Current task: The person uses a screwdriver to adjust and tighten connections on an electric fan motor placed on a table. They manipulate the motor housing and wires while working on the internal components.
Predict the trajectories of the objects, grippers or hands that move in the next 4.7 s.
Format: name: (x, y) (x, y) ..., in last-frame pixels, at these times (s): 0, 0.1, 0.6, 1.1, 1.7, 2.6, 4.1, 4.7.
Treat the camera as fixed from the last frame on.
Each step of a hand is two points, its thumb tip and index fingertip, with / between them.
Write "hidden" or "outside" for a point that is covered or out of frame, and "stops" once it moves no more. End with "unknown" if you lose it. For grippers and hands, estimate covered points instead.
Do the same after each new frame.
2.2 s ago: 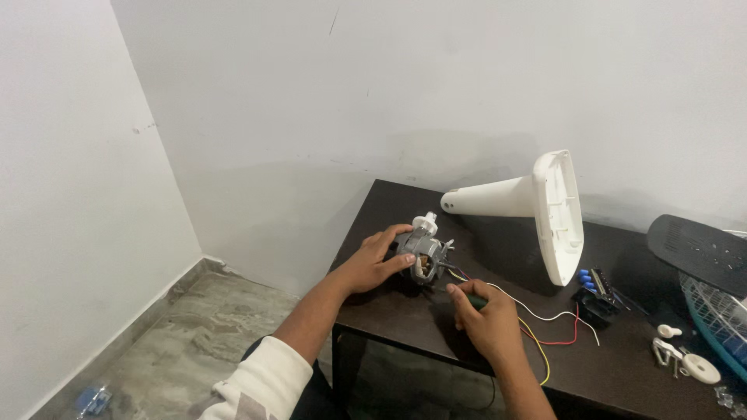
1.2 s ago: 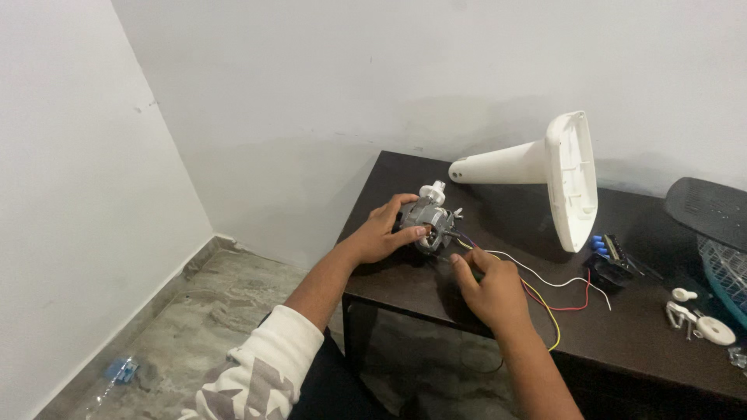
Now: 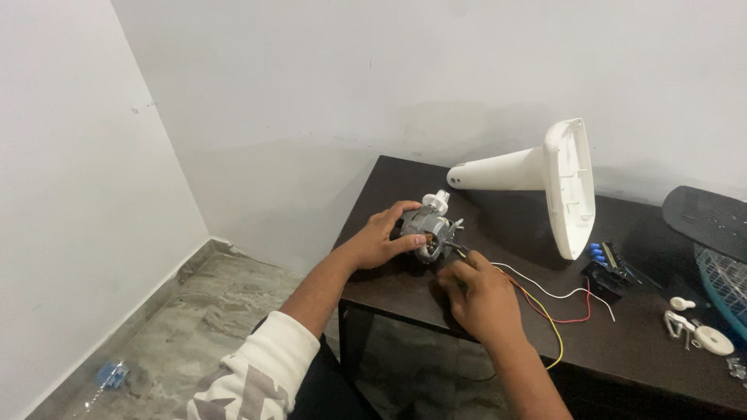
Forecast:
right hand: (444, 282)/(446, 278) (447, 281)/(445, 272) (458, 270)/(461, 270) (455, 273)/(459, 270) (454, 274)/(458, 269) (447, 276)/(455, 267) (446, 271)/(457, 266) (448, 269)/(460, 276)

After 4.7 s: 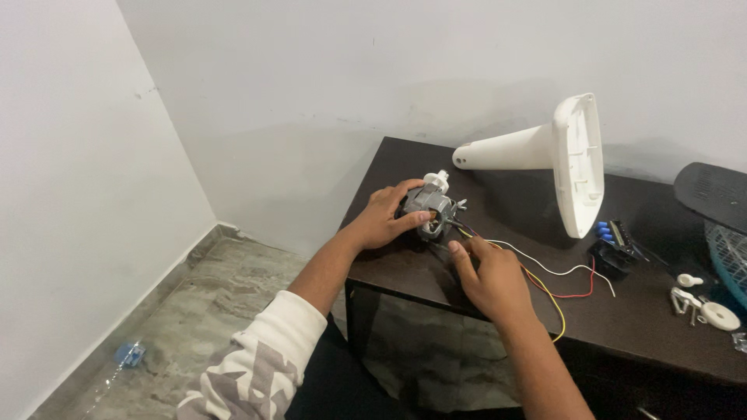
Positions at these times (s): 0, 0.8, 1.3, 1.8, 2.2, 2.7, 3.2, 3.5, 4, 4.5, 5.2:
left hand: (428, 218)/(422, 183) (424, 216)/(418, 182) (427, 217)/(420, 182) (428, 220)/(419, 181) (427, 230)/(393, 178) (404, 231)/(383, 202) (408, 229)/(397, 210) (411, 230)/(402, 214) (445, 222)/(420, 209) (436, 226)/(412, 200) (448, 208)/(422, 217)
right hand: (453, 247)/(465, 255) (456, 260)/(454, 248) (445, 257)/(456, 254) (449, 256)/(456, 247) (450, 255)/(455, 248) (452, 251)/(455, 243) stops

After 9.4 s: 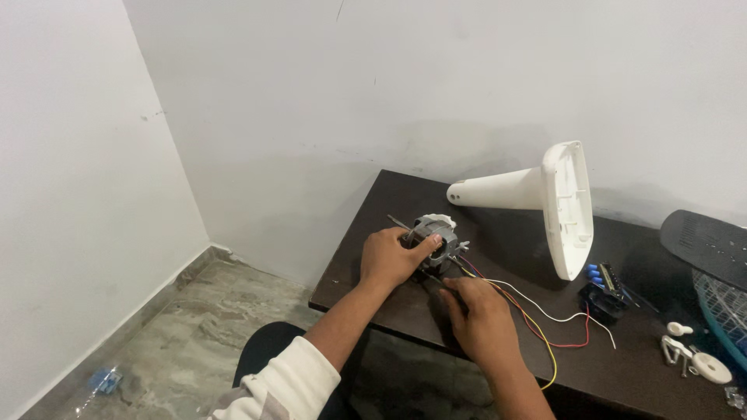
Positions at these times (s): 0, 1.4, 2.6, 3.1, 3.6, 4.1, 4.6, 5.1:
right hand: (443, 293)/(449, 283) (442, 297)/(443, 286) (456, 295)/(458, 286) (453, 285)/(462, 290) (451, 295)/(461, 286) (451, 293)/(458, 294) (453, 302)/(454, 290) (453, 294)/(460, 294)

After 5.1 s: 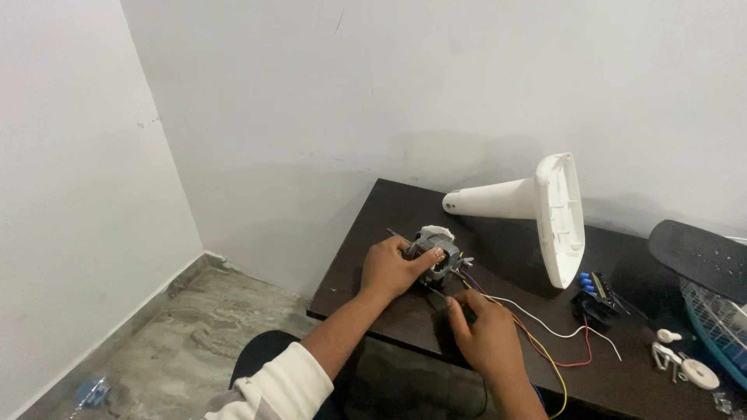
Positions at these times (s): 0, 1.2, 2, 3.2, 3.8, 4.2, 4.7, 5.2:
green-handled screwdriver: (460, 306) (449, 304) (465, 307) (477, 303) (475, 304) (474, 304) (467, 306) (463, 307)
right hand: (449, 302)/(455, 303) (454, 319)/(443, 312) (456, 302)/(454, 298) (471, 288)/(469, 308) (466, 287)/(467, 308) (463, 293)/(464, 306) (456, 305)/(461, 304) (453, 304)/(458, 307)

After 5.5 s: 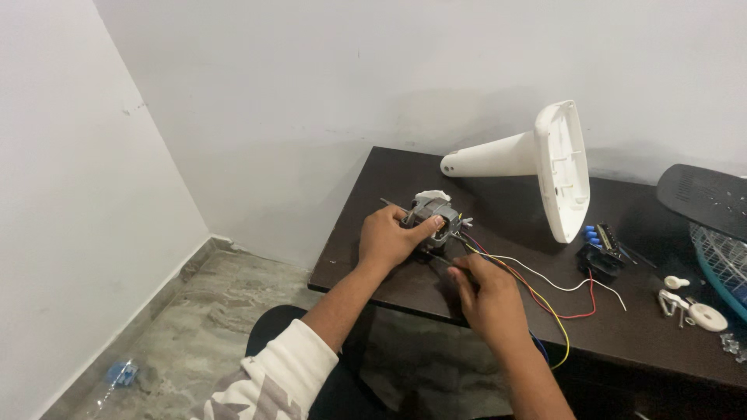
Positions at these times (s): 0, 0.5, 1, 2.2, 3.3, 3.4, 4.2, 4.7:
right hand: (451, 271)/(459, 262) (457, 268)/(463, 271) (447, 273)/(453, 257) (453, 272)/(459, 265) (442, 273)/(442, 264) (454, 274)/(454, 268) (461, 269)/(461, 263) (461, 272)/(460, 268)

